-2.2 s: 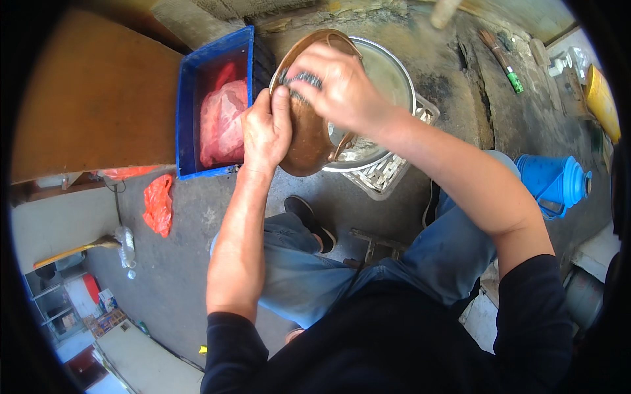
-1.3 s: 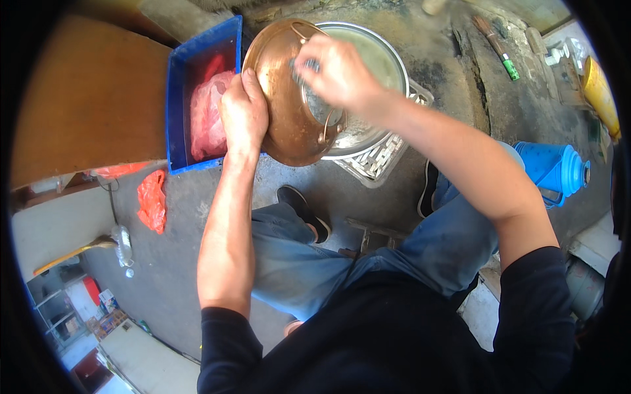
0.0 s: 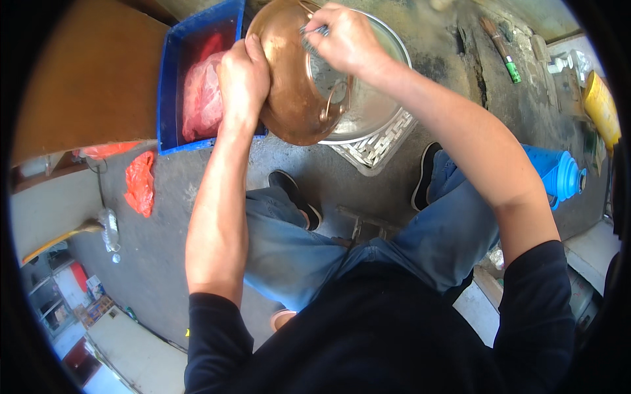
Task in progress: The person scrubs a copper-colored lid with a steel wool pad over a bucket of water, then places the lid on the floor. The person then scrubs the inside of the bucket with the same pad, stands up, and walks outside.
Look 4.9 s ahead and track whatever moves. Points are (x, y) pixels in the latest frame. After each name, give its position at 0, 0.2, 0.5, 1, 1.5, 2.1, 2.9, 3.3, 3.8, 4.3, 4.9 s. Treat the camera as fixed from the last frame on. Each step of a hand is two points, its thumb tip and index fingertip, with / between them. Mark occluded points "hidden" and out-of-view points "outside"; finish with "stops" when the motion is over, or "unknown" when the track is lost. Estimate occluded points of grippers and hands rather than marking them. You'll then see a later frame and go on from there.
copper ring-shaped lid with handles: (298, 75) (299, 76) (302, 56) (285, 62) (295, 64) (294, 63) (296, 64) (292, 68) (292, 71) (297, 73) (299, 72)
steel wool pad: (315, 32) (315, 48) (334, 31) (316, 59) (323, 23) (336, 23) (263, 54) (287, 10) (286, 20) (309, 7) (311, 9)
left hand: (255, 34)/(255, 47) (255, 43)/(258, 55) (262, 47)/(265, 60) (262, 30)/(257, 44) (269, 41)/(264, 49) (254, 48)/(256, 52) (229, 40)/(255, 54) (238, 42)/(253, 48) (255, 58)/(254, 77) (261, 65)/(258, 82) (262, 66)/(260, 80)
right hand: (310, 34)/(312, 28) (307, 50)/(308, 44) (329, 25)/(331, 22) (304, 63)/(307, 56) (323, 33)/(322, 34) (324, 6)/outside (255, 52)/(256, 41) (285, 5)/(288, 4) (280, 8)/(285, 3) outside outside

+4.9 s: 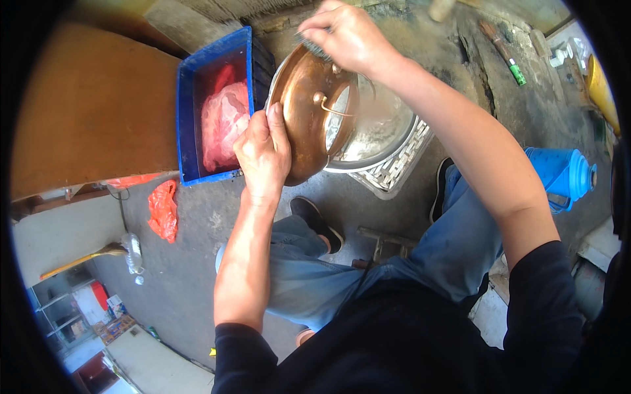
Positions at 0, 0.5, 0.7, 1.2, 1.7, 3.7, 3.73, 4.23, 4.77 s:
steel wool pad: (314, 45) (333, 39) (324, 40) (318, 48) (296, 68) (287, 97) (287, 85) (284, 80) (303, 82)
left hand: (275, 108)/(275, 121) (269, 109)/(269, 122) (262, 119)/(264, 120) (266, 86)/(272, 89) (260, 74)/(267, 88) (253, 73)/(262, 91) (254, 72)/(264, 90) (266, 88)/(267, 93) (261, 90)/(259, 94)
right hand: (302, 29)/(298, 30) (316, 24)/(313, 25) (311, 24)/(308, 24) (307, 41)/(306, 33) (293, 68)/(290, 63) (287, 92)/(276, 95) (289, 77)/(278, 80) (282, 68)/(279, 65) (304, 71)/(300, 67)

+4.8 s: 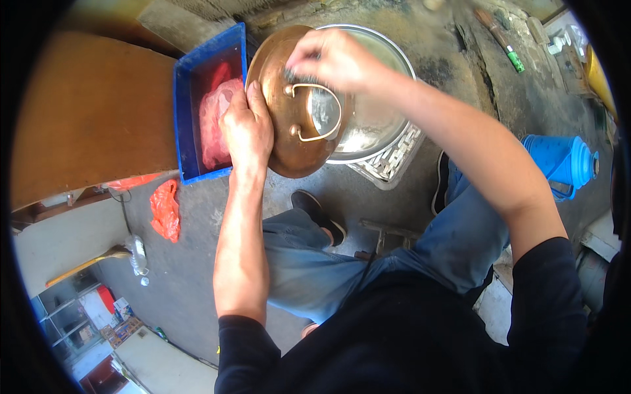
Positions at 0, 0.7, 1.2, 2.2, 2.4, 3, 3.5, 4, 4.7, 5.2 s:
copper ring-shaped lid with handles: (300, 101) (298, 102) (303, 105) (311, 107) (309, 103) (296, 99) (277, 98) (267, 100) (284, 82) (304, 63)
steel wool pad: (298, 73) (288, 75) (300, 56) (285, 72) (330, 36) (309, 43) (361, 71) (350, 97) stops
round steel basin: (359, 98) (359, 98) (359, 98) (359, 98) (359, 98) (359, 98) (359, 98) (359, 98) (349, 91) (335, 101)
left hand: (256, 83)/(254, 87) (255, 83)/(256, 87) (264, 88)/(260, 82) (276, 87)/(274, 105) (266, 98)/(266, 110) (245, 86)/(246, 88) (221, 85)/(227, 92) (210, 89)/(218, 96) (224, 62)/(232, 73) (301, 62)/(287, 63)
right hand: (298, 62)/(294, 58) (289, 64)/(285, 59) (292, 35)/(291, 38) (270, 60)/(268, 56) (309, 16)/(307, 17) (302, 47)/(300, 40) (359, 71)/(358, 67) (330, 45)/(319, 52) (384, 46)/(380, 48) outside/(344, 18)

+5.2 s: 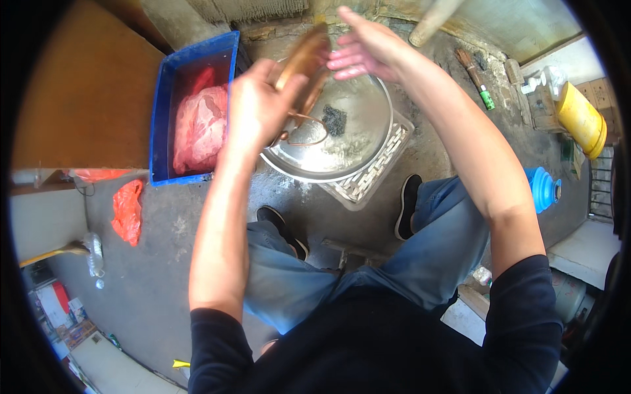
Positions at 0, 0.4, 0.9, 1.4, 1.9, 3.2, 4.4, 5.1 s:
copper ring-shaped lid with handles: (301, 81) (324, 72) (294, 35) (247, 39) (255, 40) (236, 45) (280, 368) (287, 358)
steel wool pad: (333, 121) (333, 121) (333, 121) (329, 121) (266, 88) (351, 89) (356, 136) (341, 152)
left hand: (298, 80)/(284, 78) (326, 134)/(306, 117) (267, 95)/(269, 87) (234, 100)/(226, 87) (248, 92)/(244, 80) (159, 117)/(153, 96) (285, 382)/(287, 380) (273, 368)/(274, 368)
right hand: (336, 17)/(341, 45) (383, 77)/(377, 69) (365, 58)/(358, 42) (340, 126)/(330, 112) (296, 92)/(284, 80) (356, 97)/(352, 88) (373, 114)/(359, 101) (362, 132)/(348, 111)

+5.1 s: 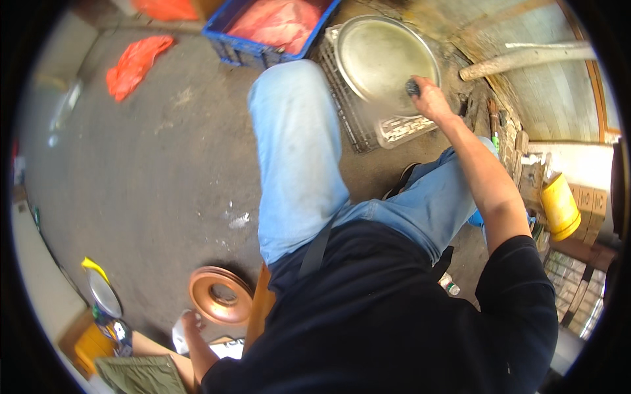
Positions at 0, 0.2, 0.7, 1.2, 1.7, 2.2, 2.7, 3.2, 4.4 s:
steel wool pad: (413, 88) (411, 88) (374, 56) (332, 27) (368, 43) (400, 62) (428, 81) (382, 109) (359, 52)
left hand: (191, 306)/(191, 307) (126, 210)/(123, 205) (334, 55)/(327, 52) (333, 48)/(326, 44) (335, 49)/(328, 46) (330, 49)/(324, 46) (334, 46)/(325, 42) (334, 46)/(325, 44) (337, 47)/(329, 46)
right hand: (416, 95)/(414, 77) (409, 98)/(409, 86) (343, 68)/(336, 56) (348, 34)/(342, 26) (382, 31)/(378, 23) (419, 53)/(416, 43) (431, 92)/(432, 77) (387, 123)/(387, 110) (365, 68)/(363, 54)

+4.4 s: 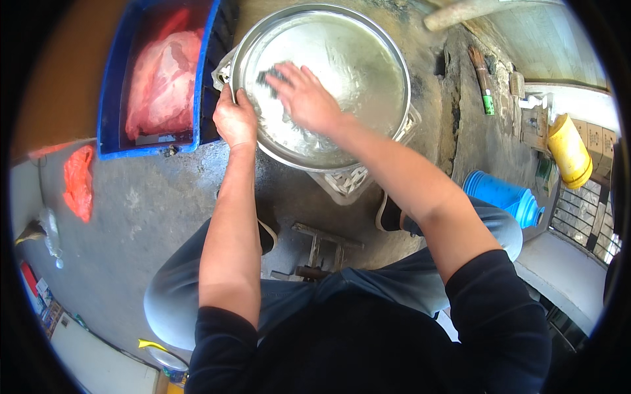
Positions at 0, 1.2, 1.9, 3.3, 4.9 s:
steel wool pad: (269, 79) (335, 73) (278, 72) (393, 89) (333, 75)
round steel basin: (320, 88) (319, 89) (323, 87) (309, 57) (335, 46)
left hand: (237, 88)/(230, 87) (224, 90)/(233, 94) (249, 110)/(241, 114) (206, 82)/(206, 88) (318, 78)/(313, 65)
right hand: (286, 97)/(276, 77) (341, 88)/(337, 66) (291, 97)/(276, 80) (400, 99)/(399, 83) (482, 47)/(475, 45)

